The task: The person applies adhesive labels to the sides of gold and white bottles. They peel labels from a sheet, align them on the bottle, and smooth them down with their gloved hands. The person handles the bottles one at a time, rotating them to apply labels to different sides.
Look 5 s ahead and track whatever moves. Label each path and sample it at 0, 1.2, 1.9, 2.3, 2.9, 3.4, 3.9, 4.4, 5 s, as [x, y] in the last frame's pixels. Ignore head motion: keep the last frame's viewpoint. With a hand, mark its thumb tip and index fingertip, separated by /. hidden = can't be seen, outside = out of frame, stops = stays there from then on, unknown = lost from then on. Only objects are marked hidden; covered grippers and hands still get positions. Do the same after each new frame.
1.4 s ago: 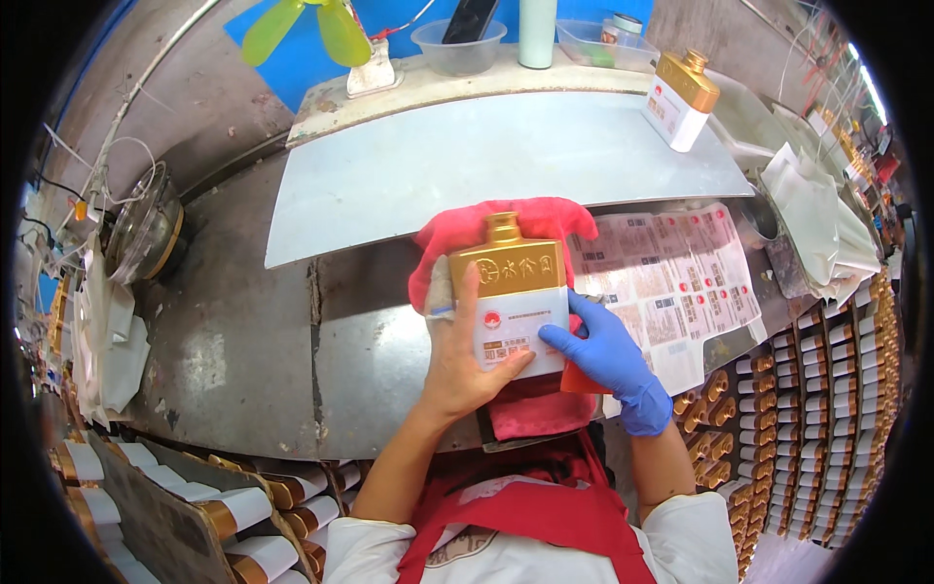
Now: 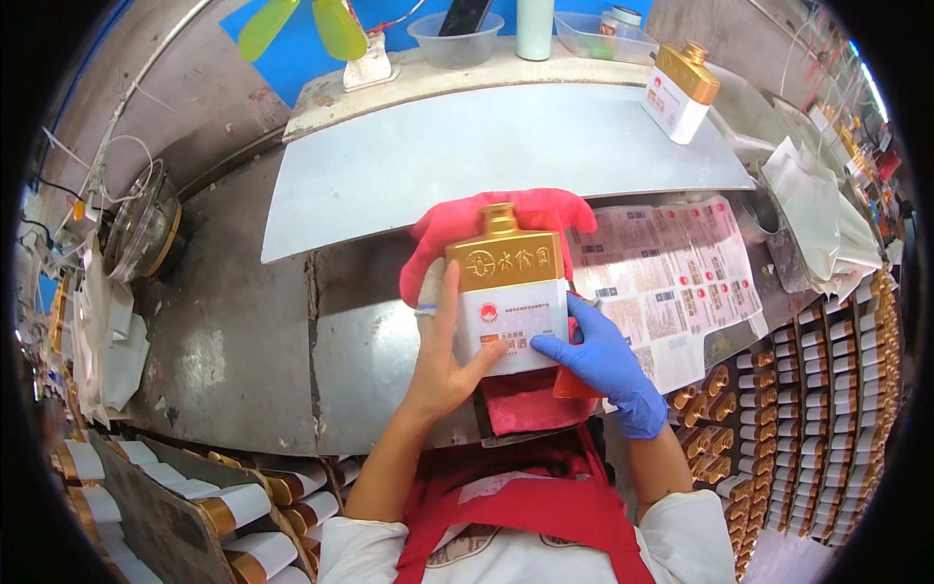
gold and white bottle: [509, 293] [517, 285] [524, 281] [523, 282] [520, 281] stops
red plastic scraper: [574, 383] [596, 364] [592, 372] [578, 368] [580, 372] [594, 365] [603, 365] [582, 368] [577, 371]
left hand: [501, 349]/[453, 266] [521, 343]/[485, 278] [525, 352]/[544, 349] [518, 348]/[532, 309] [535, 345]/[523, 287] [521, 349]/[515, 299] [519, 358]/[548, 355] [510, 346]/[534, 315] [535, 346]/[531, 290]
right hand: [539, 346]/[549, 296] [588, 369]/[604, 341] [592, 371]/[604, 343] [580, 369]/[591, 341] [579, 370]/[589, 340] [594, 363]/[606, 339] [606, 361]/[620, 336] [585, 367]/[595, 341] [576, 368]/[588, 340]

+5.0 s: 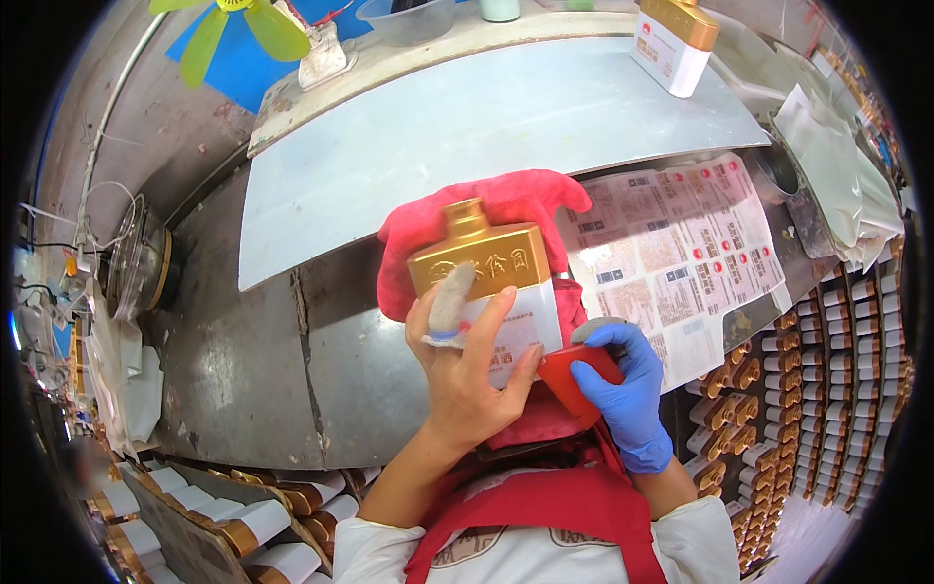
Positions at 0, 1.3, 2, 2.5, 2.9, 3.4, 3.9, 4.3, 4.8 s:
red plastic scraper: [576, 377] [574, 363] [598, 350] [511, 291] [505, 318] [461, 394] [544, 332] [536, 379] [625, 380]
left hand: [527, 352]/[512, 296] [513, 359]/[454, 287] [533, 354]/[461, 281] [510, 397]/[471, 339] [486, 408]/[480, 380] [464, 428]/[447, 419] [490, 420]/[466, 396] [484, 421]/[472, 403] [430, 414]/[429, 410]
right hand: [575, 372]/[587, 341] [565, 373]/[577, 342] [591, 356]/[614, 324] [546, 320]/[530, 313] [532, 357]/[514, 354] [480, 403]/[462, 396] [566, 364]/[558, 362] [556, 406]/[543, 396] [631, 382]/[627, 355]

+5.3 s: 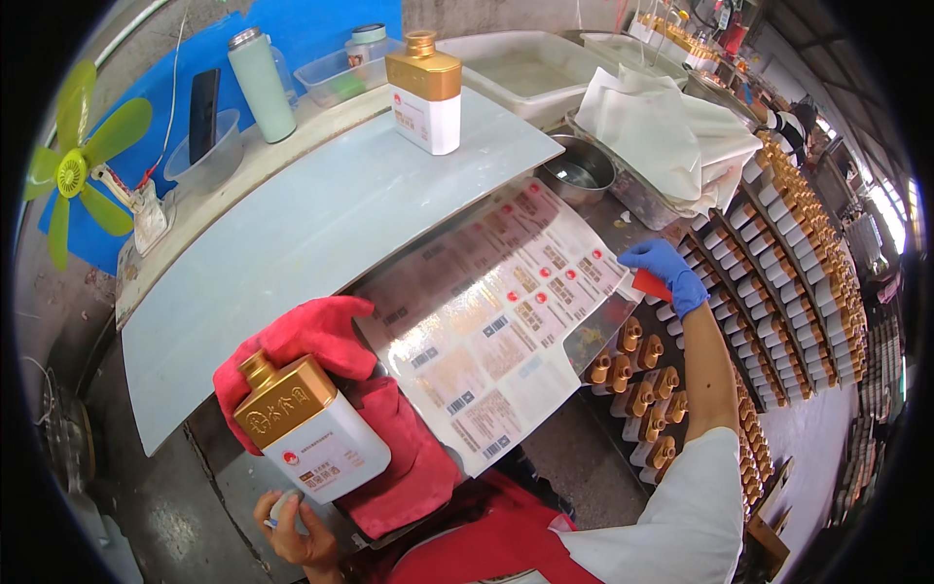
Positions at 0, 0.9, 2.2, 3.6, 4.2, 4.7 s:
red plastic scraper: [651, 285] [593, 306] [349, 391] [351, 388] [348, 390] hidden
left hand: [298, 509]/[292, 501] [253, 477]/[237, 461] [257, 391]/[260, 395] [261, 391]/[255, 360] stops
right hand: [620, 261]/[625, 260] [557, 273]/[560, 273] [288, 370]/[303, 365] [287, 371]/[302, 367] [284, 371]/[303, 367] [303, 432]/[264, 396]

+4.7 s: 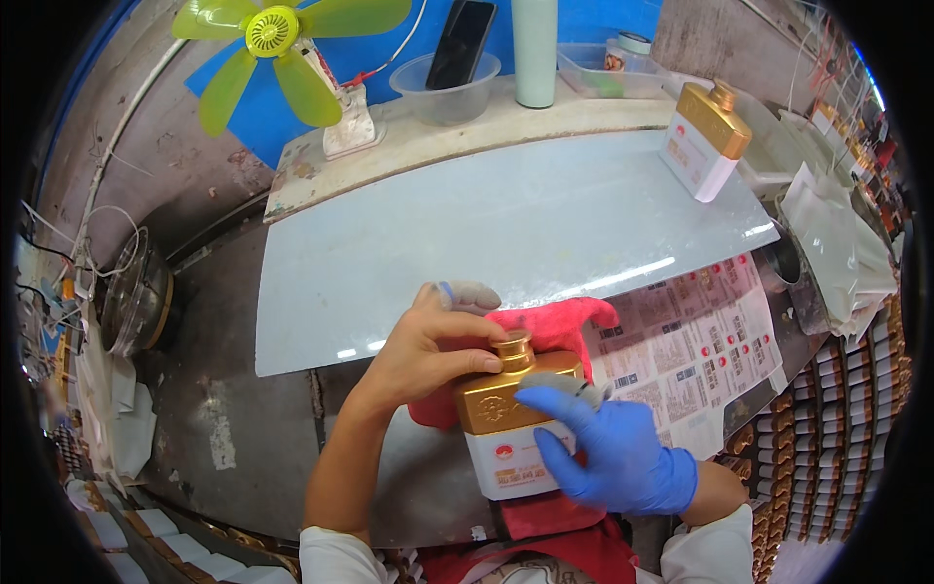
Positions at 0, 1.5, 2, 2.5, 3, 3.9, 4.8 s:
gold and white bottle: [522, 422] [524, 420] [521, 421] [521, 418] [527, 419] [504, 429] [523, 422]
left hand: [497, 366]/[504, 338] [493, 386]/[484, 363] [468, 391]/[468, 375] [491, 363]/[501, 329] [512, 357]/[517, 334] [453, 426]/[434, 381] [528, 451]/[495, 388]
right hand: [547, 431]/[527, 384] [563, 381]/[545, 333] [579, 388]/[544, 351] [596, 376]/[557, 337] [592, 386]/[532, 361] [559, 398]/[503, 380] [571, 400]/[539, 345]

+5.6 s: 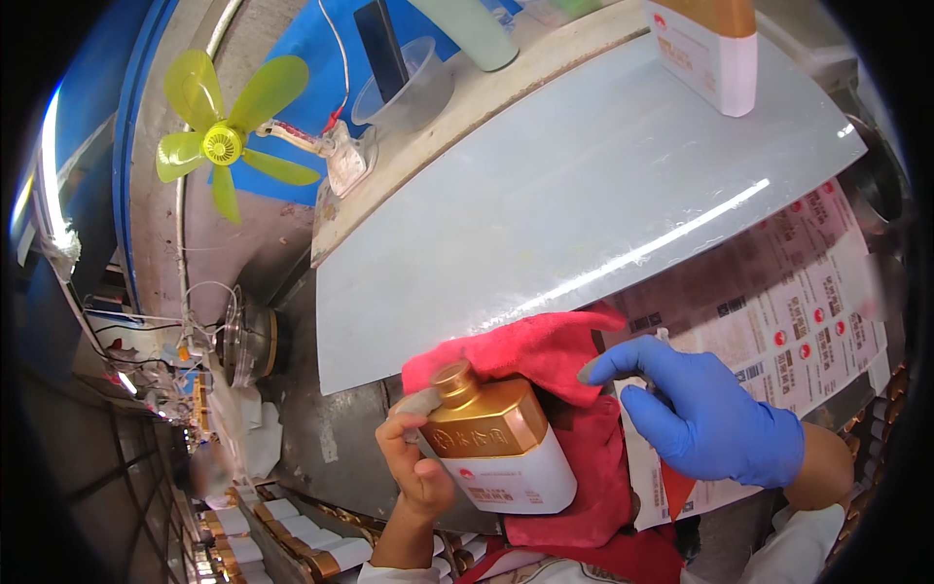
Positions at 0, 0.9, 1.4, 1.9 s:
gold and white bottle: [496, 444] [494, 456] [503, 475] [489, 534]
red plastic scraper: [676, 485] [611, 489] [487, 439] hidden
left hand: [429, 470]/[418, 417] [496, 502]/[467, 400] [358, 545]/[347, 487] [350, 556]/[341, 505]
right hand: [631, 398]/[607, 374] [545, 388]/[518, 362] [426, 433]/[440, 398] [465, 513]/[494, 504]

